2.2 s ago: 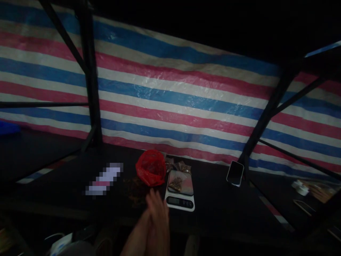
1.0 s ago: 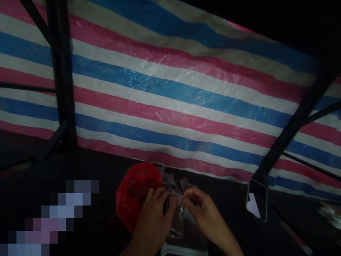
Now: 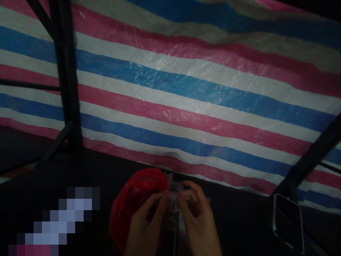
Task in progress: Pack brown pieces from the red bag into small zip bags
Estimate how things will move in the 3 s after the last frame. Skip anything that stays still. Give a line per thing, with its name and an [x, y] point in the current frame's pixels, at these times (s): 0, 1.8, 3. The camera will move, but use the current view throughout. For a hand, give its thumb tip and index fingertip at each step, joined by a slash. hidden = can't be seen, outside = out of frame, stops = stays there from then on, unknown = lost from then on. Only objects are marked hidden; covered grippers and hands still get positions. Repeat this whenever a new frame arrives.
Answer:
red plastic bag of brown pieces: [136, 202] [134, 229] [136, 228]
left hand: [169, 195]/[170, 197] [109, 218]/[116, 190] outside/[134, 210]
right hand: [178, 193]/[182, 183] [176, 229]/[158, 220] [128, 242]/[122, 227]

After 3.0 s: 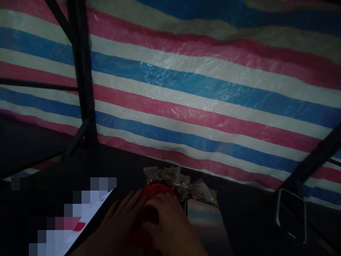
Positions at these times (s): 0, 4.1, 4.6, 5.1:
red plastic bag of brown pieces: [152, 212] [154, 223] [155, 230] [153, 225]
left hand: [131, 240]/[147, 198] [146, 232]/[158, 213] [133, 181]/[131, 172] [131, 241]/[150, 230]
right hand: [145, 223]/[139, 211] [191, 255]/outside [195, 222]/[186, 222] [168, 249]/outside

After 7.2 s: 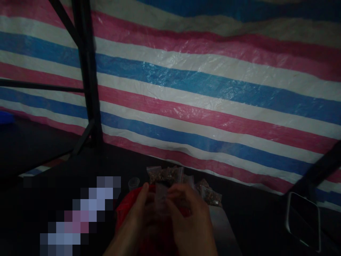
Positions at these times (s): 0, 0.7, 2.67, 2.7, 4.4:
small clear zip bag: [161, 200] [163, 196] hidden hidden [257, 243]
small clear zip bag: [205, 190] [205, 190] [197, 198] [192, 201] [157, 205]
right hand: [168, 199]/[166, 193] [177, 204]/[169, 188] [205, 191]/[204, 178] [202, 193]/[201, 180] [172, 208]/[163, 207]

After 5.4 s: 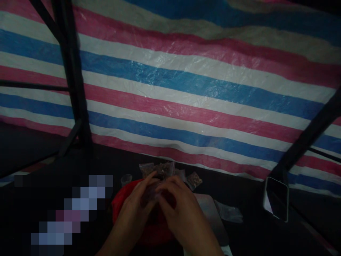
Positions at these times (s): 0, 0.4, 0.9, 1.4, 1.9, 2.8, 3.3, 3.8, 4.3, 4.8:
small clear zip bag: [153, 191] [164, 187] [182, 189] [200, 191] [219, 193] stops
small clear zip bag: [193, 181] [193, 181] [193, 181] [199, 176] [152, 189] [148, 179] [149, 180] [162, 190] [217, 191] [215, 190]
left hand: [159, 193]/[158, 173] [147, 191]/[147, 174] [128, 202]/[136, 190] [146, 202]/[152, 197] [155, 191]/[154, 205] [151, 181]/[147, 171] [150, 185]/[150, 174] [157, 197]/[161, 184] [149, 195]/[147, 180] [146, 196]/[150, 184]
right hand: [163, 196]/[150, 193] [177, 181]/[172, 180] [208, 180]/[208, 179] [196, 170]/[193, 175] [151, 198]/[152, 203] [174, 188]/[167, 187] [180, 198]/[174, 195] [163, 191]/[161, 177] [227, 193]/[226, 186] [180, 176]/[176, 177]

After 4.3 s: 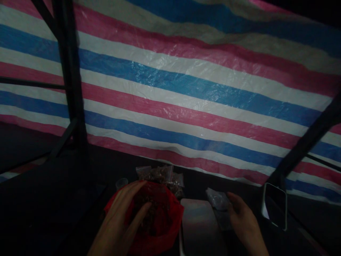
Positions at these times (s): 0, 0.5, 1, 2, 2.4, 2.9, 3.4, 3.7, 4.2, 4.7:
small clear zip bag: [176, 188] [175, 186] [151, 192] [154, 192] [142, 191] [153, 192] [159, 194] [180, 185] [216, 200] [227, 206]
small clear zip bag: [164, 174] [164, 174] [164, 174] [164, 174] [164, 174] [164, 174] [164, 174] [164, 174] [164, 174] [180, 183]
left hand: [145, 201]/[143, 185] [142, 203]/[147, 190] [159, 199]/[164, 199] [146, 184]/[153, 183] [152, 184]/[149, 177] [148, 192]/[151, 175] [129, 191]/[135, 177] [128, 193]/[133, 179] [133, 197]/[137, 180] [129, 198]/[133, 185]
right hand: [226, 200]/[225, 192] [178, 181]/[174, 181] [157, 204]/[158, 189] [166, 202]/[158, 201] [173, 200]/[161, 195] [149, 207]/[148, 184] [156, 196]/[154, 185] [183, 183]/[190, 171] [223, 189]/[231, 186] [184, 184]/[183, 177]

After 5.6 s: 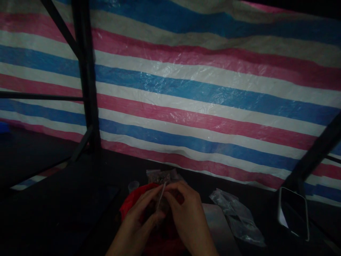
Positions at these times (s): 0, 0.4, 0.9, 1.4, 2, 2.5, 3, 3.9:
small clear zip bag: [161, 197] [158, 199] [166, 206] [171, 202] [159, 197] [160, 189] [163, 197] [159, 197]
left hand: [162, 209]/[162, 187] [153, 208]/[159, 187] [168, 202]/[164, 211] [168, 205]/[165, 216] [164, 206]/[161, 217] [153, 186]/[165, 196] [162, 205]/[165, 187] [162, 216]/[164, 185]
right hand: [165, 193]/[159, 191] [157, 193]/[154, 202] [163, 209]/[164, 214] [168, 219]/[168, 222] [169, 208]/[164, 214] [175, 196]/[167, 201] [168, 210]/[166, 185] [170, 192]/[164, 188]

